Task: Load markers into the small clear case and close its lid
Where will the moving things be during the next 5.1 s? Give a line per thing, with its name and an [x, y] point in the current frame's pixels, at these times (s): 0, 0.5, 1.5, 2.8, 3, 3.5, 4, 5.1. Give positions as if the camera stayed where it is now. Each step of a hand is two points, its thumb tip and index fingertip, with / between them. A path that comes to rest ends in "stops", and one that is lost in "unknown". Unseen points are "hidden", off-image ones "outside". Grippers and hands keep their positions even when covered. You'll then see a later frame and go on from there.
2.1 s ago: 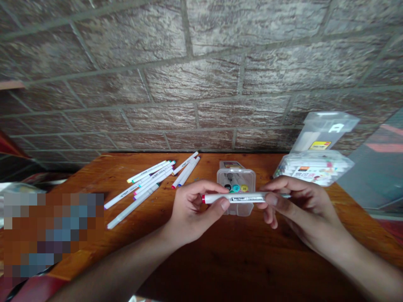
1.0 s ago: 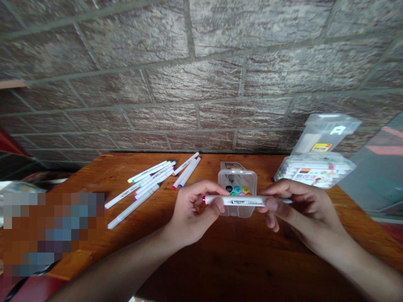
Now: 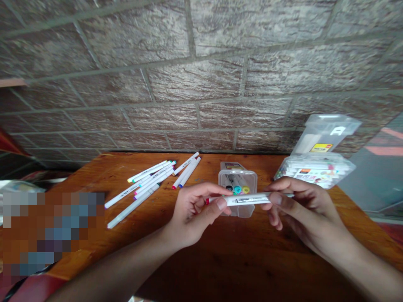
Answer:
left hand: [229, 202]/[234, 198] [224, 203]/[236, 196] [233, 200]/[233, 198] [224, 200]/[237, 192] [225, 206]/[238, 191] [225, 210]/[239, 190] [220, 197]/[234, 189] [230, 203]/[234, 197]
right hand: [269, 195]/[269, 195] [272, 191]/[271, 194] [269, 197]/[267, 197] [274, 193]/[273, 191] [275, 191]/[273, 190] [275, 189]/[273, 190] [275, 191]/[275, 192] [268, 197]/[263, 195]

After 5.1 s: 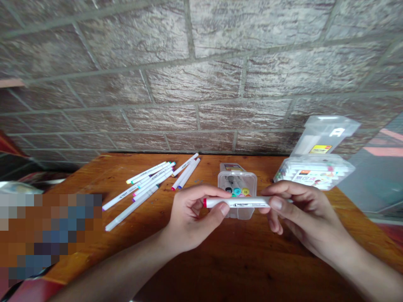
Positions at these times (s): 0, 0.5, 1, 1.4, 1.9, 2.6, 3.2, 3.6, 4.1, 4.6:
left hand: [230, 205]/[233, 199] [229, 201]/[233, 196] [234, 210]/[237, 203] [232, 210]/[236, 203] [230, 209]/[235, 203] [228, 208]/[237, 196] [219, 209]/[236, 193] [216, 207]/[235, 194] [214, 207]/[236, 195] [216, 199]/[232, 188]
right hand: [268, 199]/[263, 197] [267, 203]/[259, 192] [267, 203]/[261, 196] [267, 203]/[261, 198] [267, 203]/[261, 200] [271, 198]/[268, 198] [271, 196]/[272, 198] [272, 194]/[272, 198] [272, 196]/[273, 198] [273, 192]/[275, 200]

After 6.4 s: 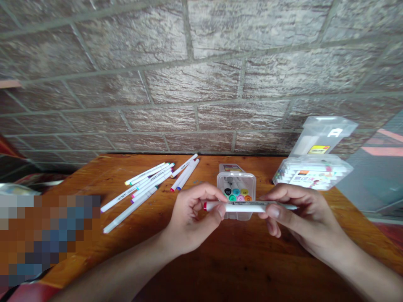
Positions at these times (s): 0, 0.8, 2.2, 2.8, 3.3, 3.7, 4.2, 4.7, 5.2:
left hand: [228, 205]/[227, 205] [235, 213]/[231, 210] [231, 206]/[232, 206] [232, 210]/[230, 208] [230, 209]/[231, 207] [230, 206]/[230, 207] [236, 214]/[235, 210] [233, 207]/[240, 199] [239, 215]/[235, 209]
right hand: [266, 206]/[264, 206] [265, 202]/[266, 208] [266, 202]/[268, 216] [263, 202]/[266, 217] [264, 200]/[266, 216] [265, 202]/[268, 219] [267, 199]/[268, 214] [272, 199]/[267, 196] [268, 202]/[266, 205]

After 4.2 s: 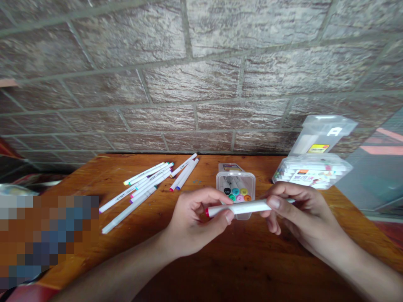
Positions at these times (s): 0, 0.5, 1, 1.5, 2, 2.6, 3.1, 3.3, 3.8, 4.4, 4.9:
white marker with red end: [249, 206] [252, 203] [251, 207] [252, 206] [250, 207] [252, 206] [252, 206] [253, 207] [252, 207] [252, 205] [252, 195]
left hand: [235, 214]/[234, 210] [233, 207]/[239, 199] [238, 215]/[234, 209] [237, 209]/[234, 206] [236, 212]/[234, 208] [232, 210]/[239, 204] [230, 218]/[241, 205] [229, 221]/[242, 204] [225, 221]/[241, 203] [222, 215]/[242, 199] [215, 197]/[232, 188]
right hand: [267, 199]/[268, 214] [272, 199]/[267, 196] [267, 202]/[266, 204] [268, 202]/[267, 206] [268, 202]/[266, 205] [271, 198]/[275, 206] [272, 195]/[276, 202] [271, 195]/[276, 202] [273, 194]/[276, 201] [273, 191]/[277, 199] [275, 191]/[266, 184]

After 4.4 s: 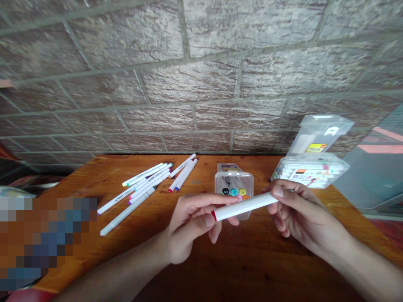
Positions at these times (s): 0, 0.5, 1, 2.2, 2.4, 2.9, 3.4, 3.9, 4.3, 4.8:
white marker with red end: [251, 205] [250, 195] [250, 200] [250, 204] [251, 205] [246, 207] stops
left hand: [220, 216]/[240, 199] [213, 198]/[230, 188] [225, 206]/[234, 195] [236, 215]/[237, 207] [236, 215]/[237, 209] [227, 214]/[233, 208] [232, 212]/[232, 207] [231, 209]/[231, 205] [228, 206]/[231, 204] [233, 210]/[234, 204]
right hand: [271, 191]/[275, 199] [273, 191]/[264, 184] [271, 197]/[266, 190] [265, 208]/[264, 197] [268, 207]/[267, 197] [263, 206]/[260, 200] [265, 207]/[259, 201] [264, 207]/[258, 201] [263, 206]/[258, 201] [264, 203]/[259, 199]

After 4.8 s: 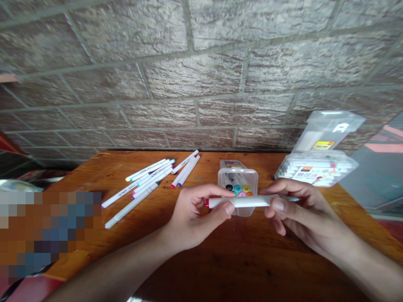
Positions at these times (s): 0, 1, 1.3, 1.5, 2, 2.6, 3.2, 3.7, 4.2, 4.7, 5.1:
left hand: [237, 206]/[238, 200] [228, 216]/[244, 193] [226, 217]/[244, 195] [228, 215]/[245, 194] [229, 218]/[246, 197] [225, 220]/[246, 198] [228, 209]/[241, 193] [241, 206]/[241, 201] [241, 207]/[238, 203] [239, 203]/[236, 203] [238, 206]/[236, 204]
right hand: [270, 200]/[264, 196] [278, 191]/[274, 189] [276, 191]/[272, 186] [277, 190]/[274, 188] [277, 190]/[273, 187] [278, 191]/[273, 188] [280, 188]/[281, 195] [277, 195]/[279, 204] [278, 196]/[271, 195] [274, 201]/[267, 196] [274, 203]/[267, 199]

